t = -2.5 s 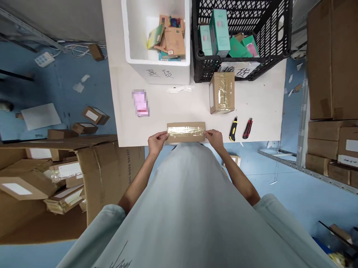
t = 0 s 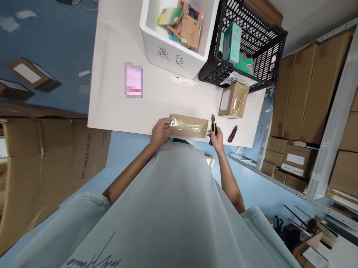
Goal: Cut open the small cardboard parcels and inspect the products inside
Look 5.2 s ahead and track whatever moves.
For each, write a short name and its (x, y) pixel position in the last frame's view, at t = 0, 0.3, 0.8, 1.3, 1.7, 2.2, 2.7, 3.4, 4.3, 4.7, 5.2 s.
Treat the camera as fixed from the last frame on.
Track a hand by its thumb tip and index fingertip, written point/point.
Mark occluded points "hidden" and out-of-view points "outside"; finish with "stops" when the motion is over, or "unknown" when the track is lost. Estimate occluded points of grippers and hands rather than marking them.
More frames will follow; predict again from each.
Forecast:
small taped cardboard parcel: (189, 126) (188, 126) (187, 126) (186, 126) (187, 124) (188, 125) (187, 126) (185, 126) (182, 126) (196, 124) (196, 126)
yellow and black utility knife: (213, 129) (198, 130) (186, 129) (185, 127) (182, 125) (194, 126) (213, 130) (210, 130) (204, 137) (212, 132) (206, 134)
left hand: (173, 127)/(172, 120) (174, 127)/(174, 121) (175, 129)/(176, 121) (175, 129)/(176, 121) (174, 128)/(174, 120) (173, 127)/(172, 120) (173, 126)/(170, 120) (172, 127)/(168, 121) (162, 125)/(158, 118) (180, 128)/(178, 125) (187, 117)/(186, 115)
right hand: (212, 129)/(211, 129) (194, 131)/(195, 127) (182, 131)/(185, 123) (182, 130)/(184, 123) (184, 127)/(182, 122) (202, 127)/(195, 124) (214, 131)/(212, 129) (209, 130)/(207, 129) (206, 129)/(200, 130) (209, 129)/(205, 131) (203, 133)/(204, 127)

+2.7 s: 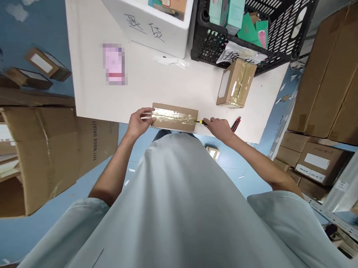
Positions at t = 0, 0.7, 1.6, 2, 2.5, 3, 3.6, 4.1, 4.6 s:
small taped cardboard parcel: (175, 118) (172, 118) (167, 118) (182, 115) (177, 118) stops
yellow and black utility knife: (205, 123) (203, 123) (192, 131) (196, 126) (189, 129) (170, 126) (167, 127) (164, 137) (164, 136)
left hand: (156, 118)/(154, 111) (155, 118)/(152, 111) (142, 116)/(141, 108) (167, 120)/(166, 115) (166, 107)/(166, 105) (168, 109)/(166, 107) (167, 109)/(167, 107) (166, 114)/(167, 111) (165, 110)/(166, 109)
right hand: (205, 125)/(205, 121) (201, 123)/(200, 122) (193, 122)/(189, 122) (189, 124)/(191, 125) (183, 128)/(189, 120) (165, 128)/(170, 119) (161, 126)/(170, 119) (161, 140)/(169, 130) (161, 141)/(170, 132)

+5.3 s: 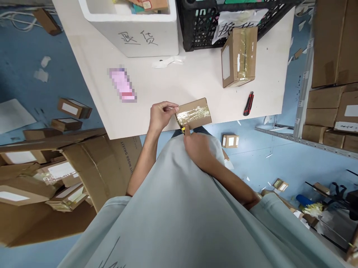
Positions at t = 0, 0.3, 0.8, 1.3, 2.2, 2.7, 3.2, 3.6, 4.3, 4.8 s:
small taped cardboard parcel: (193, 114) (194, 114) (194, 113) (192, 113) (195, 114) (182, 114) (177, 115) (193, 107) (193, 106) (193, 104)
yellow and black utility knife: (185, 132) (189, 136) (220, 120) (214, 115) (217, 130) (217, 115) (204, 114) (218, 108) (188, 109) (183, 107)
left hand: (180, 107)/(178, 107) (179, 109)/(178, 109) (208, 114)/(209, 107) (209, 114)/(208, 106) (209, 115)/(210, 109) (186, 118)/(187, 110) (163, 122)/(160, 114) (178, 112)/(175, 109) (177, 112)/(175, 108) (176, 111)/(174, 106)
right hand: (187, 137)/(186, 126) (191, 142)/(191, 131) (219, 123)/(221, 112) (213, 118)/(217, 105) (217, 134)/(220, 123) (216, 110)/(214, 111) (204, 109)/(203, 111) (216, 106)/(216, 107) (188, 111)/(190, 107) (186, 108)/(187, 106)

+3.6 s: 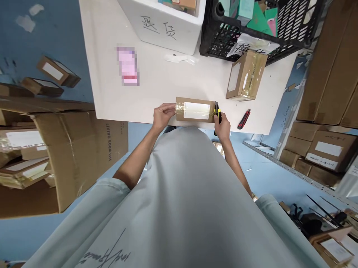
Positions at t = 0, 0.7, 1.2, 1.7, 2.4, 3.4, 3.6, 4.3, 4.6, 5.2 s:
small taped cardboard parcel: (195, 110) (195, 109) (195, 107) (196, 108) (204, 112) (205, 113) (199, 111) (201, 113) (196, 113) (197, 115)
yellow and black utility knife: (217, 117) (190, 110) (186, 108) (189, 109) (203, 112) (231, 119) (225, 119) (225, 112) (215, 111) (204, 125)
left hand: (180, 111)/(177, 107) (177, 111)/(177, 105) (178, 109)/(177, 104) (176, 111)/(177, 104) (189, 114)/(190, 105) (189, 113)/(189, 105) (184, 111)/(182, 103) (183, 114)/(181, 109) (182, 105)/(182, 102) (190, 107)/(189, 103)
right hand: (216, 115)/(216, 115) (189, 112)/(192, 109) (188, 109)/(190, 107) (194, 110)/(193, 109) (210, 115)/(206, 113) (230, 121)/(228, 118) (222, 119)/(219, 116) (223, 111)/(221, 108) (213, 110)/(215, 104) (198, 126)/(203, 118)

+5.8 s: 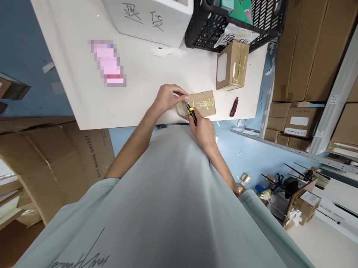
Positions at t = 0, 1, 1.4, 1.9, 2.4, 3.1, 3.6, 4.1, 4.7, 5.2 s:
yellow and black utility knife: (193, 114) (183, 106) (183, 106) (188, 116) (193, 120) (227, 121) (244, 106) (249, 101) (255, 103) (260, 103)
left hand: (190, 98)/(188, 96) (189, 96)/(188, 94) (189, 97)/(188, 96) (187, 100)/(188, 99) (186, 100)/(187, 98) (183, 95)/(185, 92) (211, 107)/(211, 102) (212, 108)/(209, 102) stops
right hand: (191, 117)/(193, 108) (187, 114)/(193, 106) (188, 116)/(193, 106) (190, 127)/(194, 114) (190, 125)/(195, 114) (211, 125)/(214, 116) (219, 114)/(217, 106) (215, 111)/(213, 102) (216, 114)/(214, 105) (217, 116)/(216, 105)

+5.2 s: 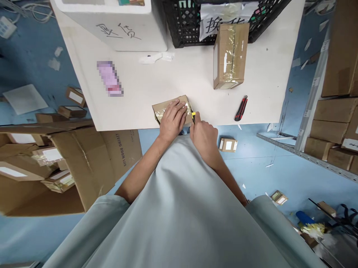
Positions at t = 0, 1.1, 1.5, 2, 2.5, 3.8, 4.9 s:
small taped cardboard parcel: (172, 112) (160, 118) (160, 116) (181, 109) stops
yellow and black utility knife: (194, 118) (214, 120) stops
left hand: (187, 114)/(189, 107) (149, 126)/(151, 114) (134, 126)/(135, 116) (156, 112)/(160, 109) (166, 124)/(165, 118) (157, 116)/(163, 110) (168, 115)/(172, 106)
right hand: (194, 124)/(198, 110) (194, 105)/(192, 107) (183, 108)/(182, 110) (206, 110)/(205, 104) (202, 87)/(203, 97) (205, 116)/(201, 111) (195, 118)/(196, 105)

